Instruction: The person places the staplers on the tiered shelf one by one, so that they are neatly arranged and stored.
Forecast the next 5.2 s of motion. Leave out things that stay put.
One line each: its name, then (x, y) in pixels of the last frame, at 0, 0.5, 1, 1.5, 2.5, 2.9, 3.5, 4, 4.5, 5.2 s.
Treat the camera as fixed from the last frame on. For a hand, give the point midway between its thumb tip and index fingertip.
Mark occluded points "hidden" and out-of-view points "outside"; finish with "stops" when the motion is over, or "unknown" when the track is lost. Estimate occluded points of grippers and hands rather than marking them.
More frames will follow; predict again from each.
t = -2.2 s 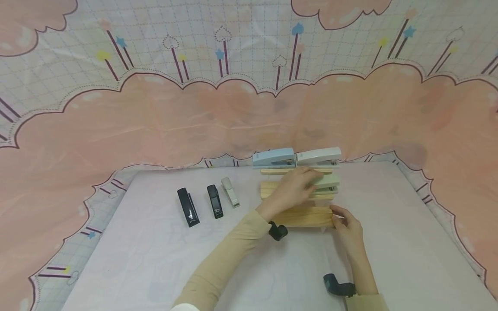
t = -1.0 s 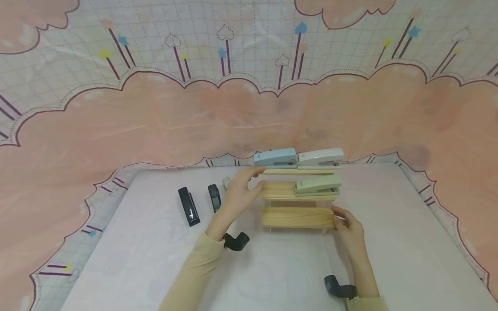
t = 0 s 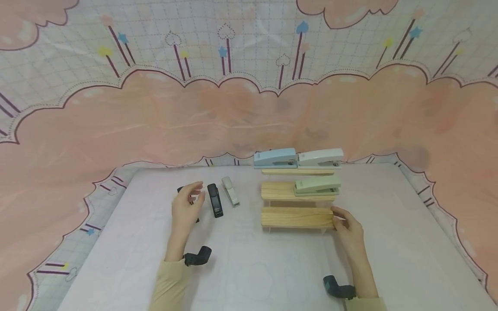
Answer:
large glossy black stapler: (187, 203) (187, 203) (187, 203) (186, 204) (186, 203) (188, 199) (196, 193) (212, 193) (230, 197) (247, 193)
left hand: (197, 188) (175, 195) (175, 200) (179, 201) (179, 202) (181, 198) (190, 193) (208, 195) (226, 198) (242, 194)

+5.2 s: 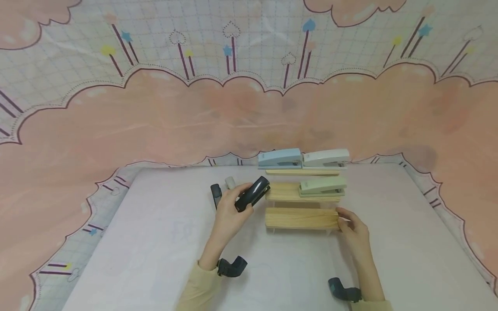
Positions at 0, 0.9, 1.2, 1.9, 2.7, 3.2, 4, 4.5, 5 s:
large glossy black stapler: (253, 194) (271, 187) (274, 186) stops
left hand: (246, 195) (265, 187) (268, 183) (270, 180) (271, 181) (264, 180) (233, 177) (211, 184) (207, 189)

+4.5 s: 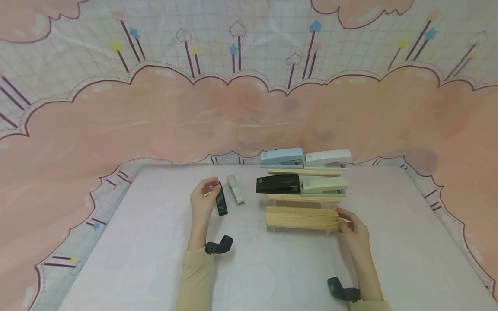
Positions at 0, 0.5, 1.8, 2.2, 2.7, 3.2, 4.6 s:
medium black stapler: (221, 200) (221, 200) (224, 194) (223, 194) (223, 194) (224, 192) (271, 216)
left hand: (213, 182) (209, 187) (214, 191) (212, 192) (213, 192) (211, 189) (251, 208)

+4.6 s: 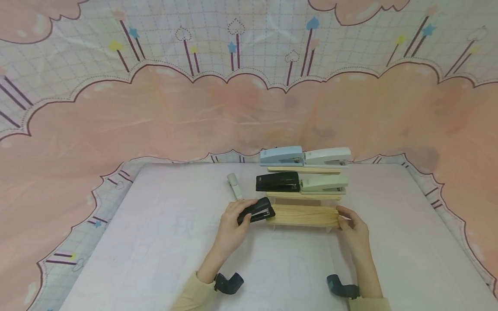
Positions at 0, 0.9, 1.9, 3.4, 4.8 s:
medium black stapler: (258, 211) (302, 210) (321, 211) stops
left hand: (249, 207) (294, 205) (315, 206) (299, 206) (242, 195)

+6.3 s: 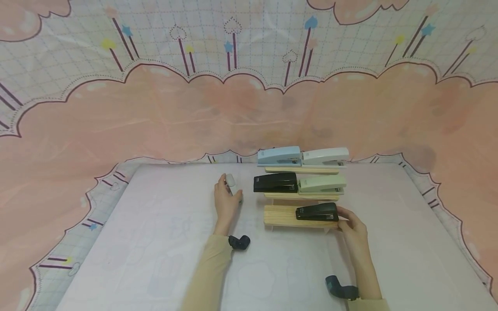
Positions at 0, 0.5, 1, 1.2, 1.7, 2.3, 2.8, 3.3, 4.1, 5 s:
small light grey stapler: (233, 187) (231, 186) (232, 189) (233, 191) (236, 198) (238, 203) (249, 207) (266, 208) (281, 213) (280, 212)
left hand: (227, 182) (225, 185) (223, 189) (223, 192) (226, 198) (229, 201) (239, 205) (254, 205) (272, 209) (272, 207)

